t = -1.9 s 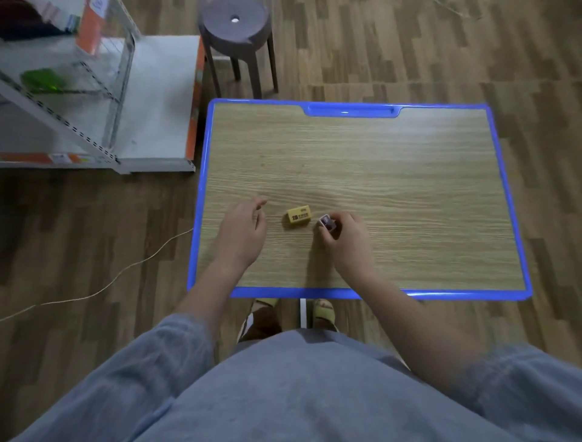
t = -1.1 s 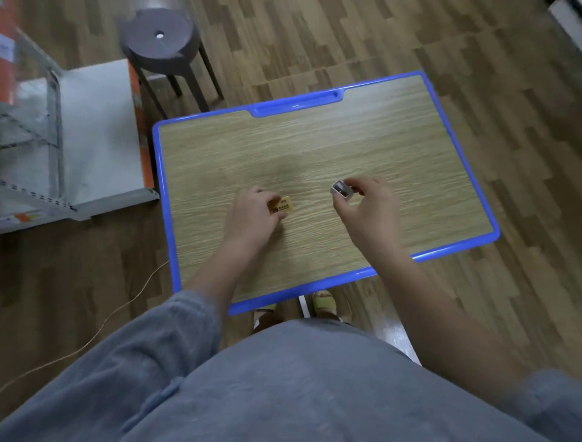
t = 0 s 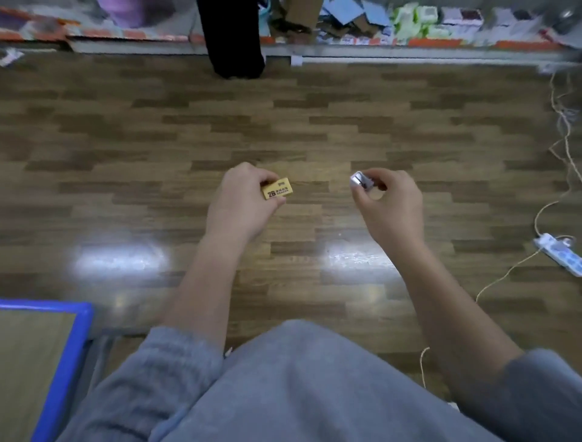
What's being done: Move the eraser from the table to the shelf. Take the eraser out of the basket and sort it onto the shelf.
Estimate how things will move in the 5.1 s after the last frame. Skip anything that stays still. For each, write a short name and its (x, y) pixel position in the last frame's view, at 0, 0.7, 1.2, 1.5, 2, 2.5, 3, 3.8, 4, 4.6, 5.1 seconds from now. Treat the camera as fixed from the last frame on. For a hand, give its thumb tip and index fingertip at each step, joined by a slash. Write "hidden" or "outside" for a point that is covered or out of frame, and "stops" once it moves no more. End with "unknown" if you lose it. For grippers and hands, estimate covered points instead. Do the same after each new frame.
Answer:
yellow 2B eraser: (277, 189) outside outside outside outside outside outside outside outside outside outside
grey pencil sharpener: (362, 180) outside outside outside outside outside outside outside stops
left hand: (286, 192)/(280, 172) outside outside outside outside outside outside outside outside outside outside
right hand: (356, 178)/(353, 179) outside outside outside outside outside outside outside outside outside outside

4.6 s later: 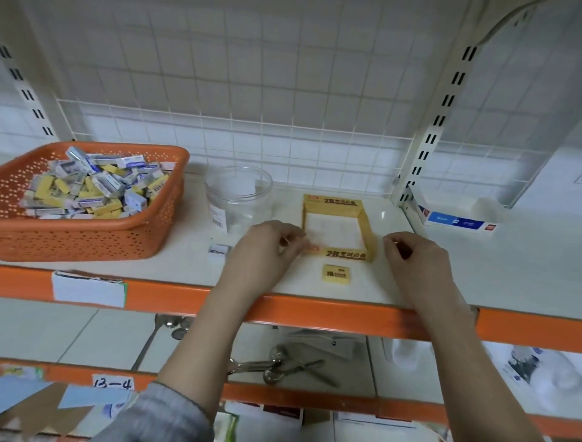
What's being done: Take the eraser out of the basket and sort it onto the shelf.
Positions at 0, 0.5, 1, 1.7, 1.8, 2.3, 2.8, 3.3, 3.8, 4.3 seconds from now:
white and blue eraser: hidden hidden (46, 152) (111, 140) (104, 131) (300, 209) (444, 255) (454, 256) stops
white and blue eraser: hidden hidden (136, 162) (152, 156) (171, 164) (422, 250) (488, 267) stops
left hand: (310, 238)/(306, 233) (64, 163)/(77, 162) (39, 161)/(56, 165) (108, 145)/(112, 135) (102, 133)/(109, 130) (303, 210)/(307, 204) (451, 257)/(445, 248) (396, 184)/(401, 187) (64, 153)/(77, 154) (28, 159)/(45, 161)
right hand: (388, 239)/(382, 239) (173, 166)/(167, 166) (128, 164)/(134, 149) (157, 157)/(155, 157) (177, 162)/(170, 163) (434, 253)/(425, 244) (529, 266)/(516, 264) (477, 228)/(463, 221) (136, 145)/(135, 143) (147, 167)/(149, 160)

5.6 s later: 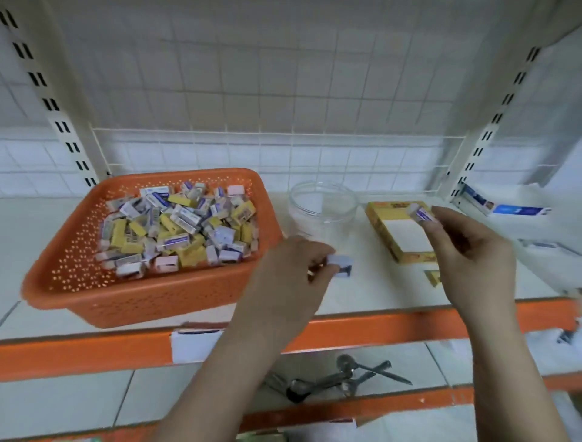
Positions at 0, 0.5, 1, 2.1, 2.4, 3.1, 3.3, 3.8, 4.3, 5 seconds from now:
light blue pencil sharpener: (339, 266) (344, 277) (348, 286) stops
white and blue eraser: (421, 214) (514, 254) (560, 253) hidden hidden hidden hidden hidden outside hidden
yellow 2B eraser: hidden hidden hidden (169, 200) (169, 200) (169, 200) (175, 195) (185, 171) (404, 259) (441, 272)
white and blue eraser: hidden hidden hidden hidden hidden (230, 185) (235, 178) (296, 187) (499, 264) outside
left hand: (337, 256)/(338, 249) (362, 260)/(356, 258) (422, 287)/(406, 304) (131, 220)/(146, 224) (138, 224)/(152, 227) (175, 200)/(184, 191) (176, 192)/(181, 185) (182, 159)/(197, 156) (389, 239)/(396, 231) (437, 261)/(442, 256)
right hand: (424, 215)/(425, 206) (514, 254)/(512, 247) outside/(574, 266) (230, 204)/(226, 195) (241, 206)/(226, 192) (232, 183)/(231, 183) (245, 161)/(243, 160) (317, 194)/(315, 176) (487, 270)/(496, 260) (579, 259)/(576, 258)

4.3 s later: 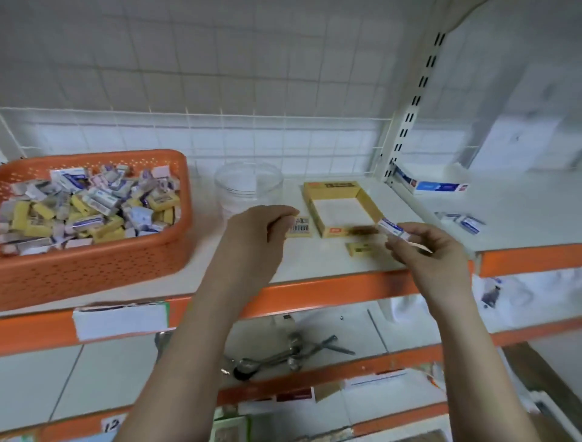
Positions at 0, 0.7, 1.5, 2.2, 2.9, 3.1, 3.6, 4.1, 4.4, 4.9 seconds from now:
yellow 2B eraser: (299, 226) (351, 240) (341, 256) stops
white and blue eraser: (393, 229) (477, 226) (486, 230) stops
clear plastic jar: (249, 190) (249, 190) (249, 190) (260, 172) (255, 171) stops
yellow cardboard tray: (342, 209) (342, 209) (341, 207) (342, 194) stops
left hand: (287, 208)/(298, 201) (343, 230)/(350, 225) (268, 194)/(285, 193) (268, 183)/(269, 173) (339, 211)/(338, 203) (342, 206)/(340, 207) (311, 158)/(313, 166) (51, 184)/(73, 179) (44, 200)/(68, 197) (100, 206)/(118, 191)
right hand: (388, 236)/(394, 226) (478, 226)/(477, 226) (351, 228)/(345, 221) (399, 216)/(394, 207) (441, 201)/(447, 205) (426, 191)/(428, 195) (390, 157)/(388, 170) (157, 178)/(151, 169) (162, 203)/(149, 199) (139, 150)/(147, 135)

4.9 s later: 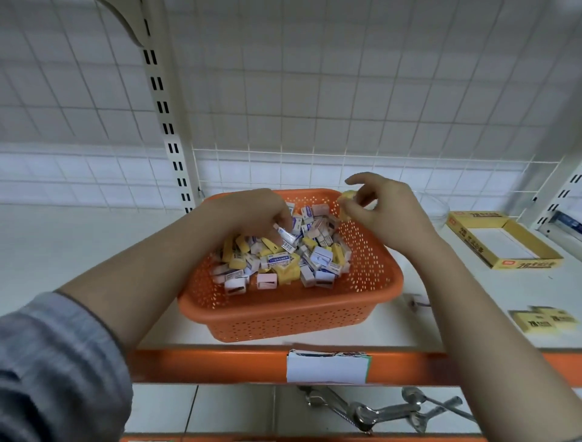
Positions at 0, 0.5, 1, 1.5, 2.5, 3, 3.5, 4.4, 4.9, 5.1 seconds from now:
yellow 2B eraser: (348, 197) (369, 220) (373, 226) (461, 245) (571, 337) stops
white and blue eraser: (286, 234) (290, 240) (283, 232) (362, 220) outside outside outside stops
left hand: (283, 244)/(292, 229) (285, 243)/(294, 234) (279, 232)/(286, 223) (356, 221)/(361, 213) outside outside (572, 213)/(570, 216) (248, 239)/(255, 241) (242, 239)/(265, 225) (251, 247)/(263, 229)
right hand: (341, 198)/(342, 182) (372, 210)/(375, 206) (371, 228)/(381, 219) (464, 249)/(472, 230) outside outside outside (311, 257)/(301, 232) (348, 196)/(341, 211) (345, 196)/(336, 211)

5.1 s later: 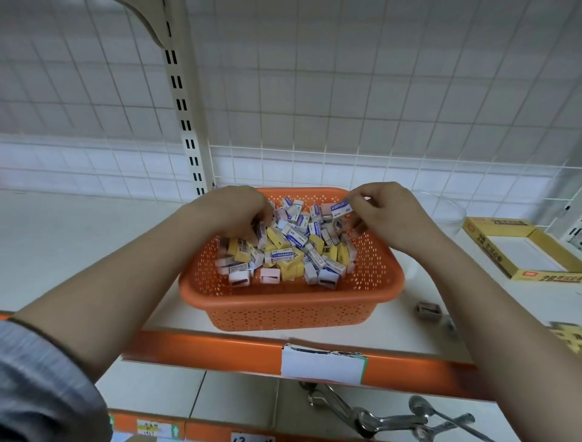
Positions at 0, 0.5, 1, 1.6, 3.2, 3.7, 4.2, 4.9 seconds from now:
white and blue eraser: (341, 209) (368, 203) outside outside hidden hidden hidden outside
white and blue eraser: hidden (292, 206) (500, 241) outside hidden hidden hidden outside
light blue pencil sharpener: hidden hidden hidden hidden hidden (331, 222) (358, 228) outside
white and blue eraser: (282, 255) (282, 255) (282, 255) (282, 255) (282, 255) (286, 255) (288, 233) outside
left hand: (257, 242)/(269, 224) (293, 207)/(297, 197) (501, 240)/(498, 236) outside (268, 214)/(274, 219) (283, 261)/(270, 251) (286, 231)/(280, 231) outside
right hand: (350, 195)/(341, 209) (382, 201)/(367, 204) outside outside unknown

